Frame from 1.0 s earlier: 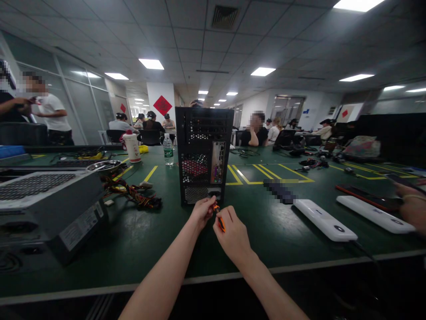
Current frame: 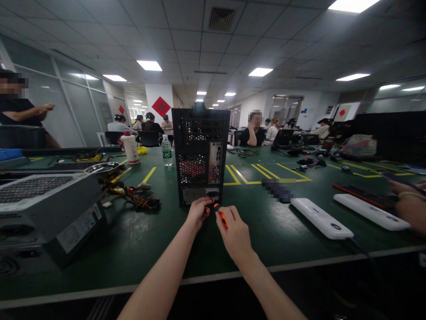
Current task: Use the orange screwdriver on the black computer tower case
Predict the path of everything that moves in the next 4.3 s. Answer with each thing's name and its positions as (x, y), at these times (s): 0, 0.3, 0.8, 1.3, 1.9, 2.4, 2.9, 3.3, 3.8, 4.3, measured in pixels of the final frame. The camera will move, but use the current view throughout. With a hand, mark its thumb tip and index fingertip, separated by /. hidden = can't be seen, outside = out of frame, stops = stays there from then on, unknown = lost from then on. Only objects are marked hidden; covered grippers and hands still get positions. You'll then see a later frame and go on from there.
right hand: (220, 216)/(218, 212) (220, 219)/(216, 215) (219, 222)/(215, 217) (218, 216)/(219, 212) (217, 218)/(215, 211) (213, 221)/(212, 212) (211, 220)/(212, 211) (216, 219)/(217, 214) (216, 219)/(215, 211) (214, 224)/(218, 218)

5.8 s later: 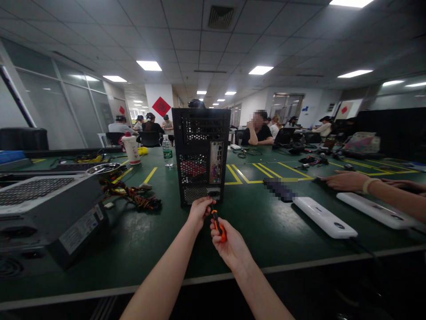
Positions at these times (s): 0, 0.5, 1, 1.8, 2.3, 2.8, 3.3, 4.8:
orange and black screwdriver: (216, 220) (216, 221) (217, 220) (228, 219) (227, 219) (227, 219) (230, 214) (231, 212)
right hand: (219, 218)/(214, 220) (218, 217)/(215, 218) (219, 216)/(216, 218) (230, 217)/(224, 217) (228, 217)/(224, 217) (228, 217)/(224, 216) (229, 225)/(233, 212) (231, 218)/(232, 214)

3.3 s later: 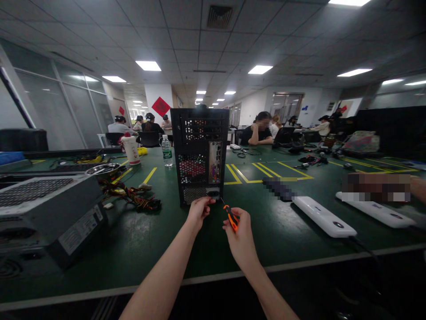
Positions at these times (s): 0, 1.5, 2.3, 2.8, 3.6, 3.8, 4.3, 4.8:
right hand: (228, 224)/(232, 212) (230, 218)/(231, 214) (231, 218)/(231, 212) (231, 217)/(233, 212) (233, 216)/(235, 216) (230, 217)/(234, 210) stops

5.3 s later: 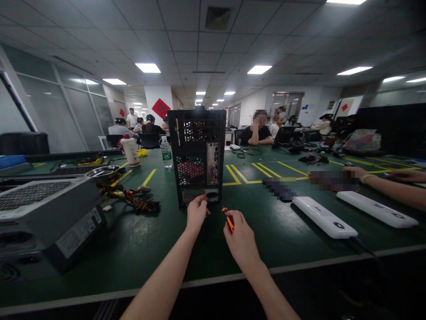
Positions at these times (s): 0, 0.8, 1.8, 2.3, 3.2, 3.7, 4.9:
orange and black screwdriver: (227, 216) (229, 217) (229, 210) (231, 207) (228, 211) stops
right hand: (229, 223)/(227, 215) (230, 220)/(230, 221) (228, 214)/(229, 210) (233, 211)/(232, 207) (230, 219)/(227, 210) (232, 217)/(232, 210) (230, 219)/(230, 213)

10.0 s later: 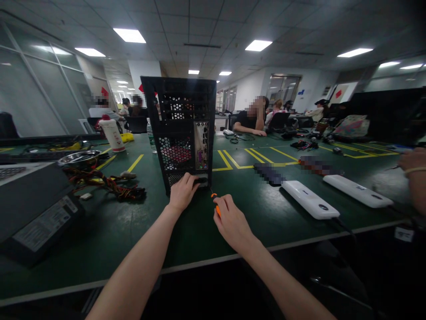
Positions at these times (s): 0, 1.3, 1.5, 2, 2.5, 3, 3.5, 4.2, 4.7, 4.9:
orange and black screwdriver: (216, 203) (215, 202) (216, 201) (216, 202) (216, 202) (215, 202) (216, 202) (214, 192) (211, 194) (214, 192)
right hand: (218, 210)/(214, 202) (217, 198)/(217, 201) (219, 199)/(217, 199) (216, 198)/(216, 199) (218, 199)/(215, 199) (216, 200)/(212, 200) (215, 205)/(213, 192) (212, 198)/(214, 188) (211, 202)/(208, 190) (213, 199)/(213, 191)

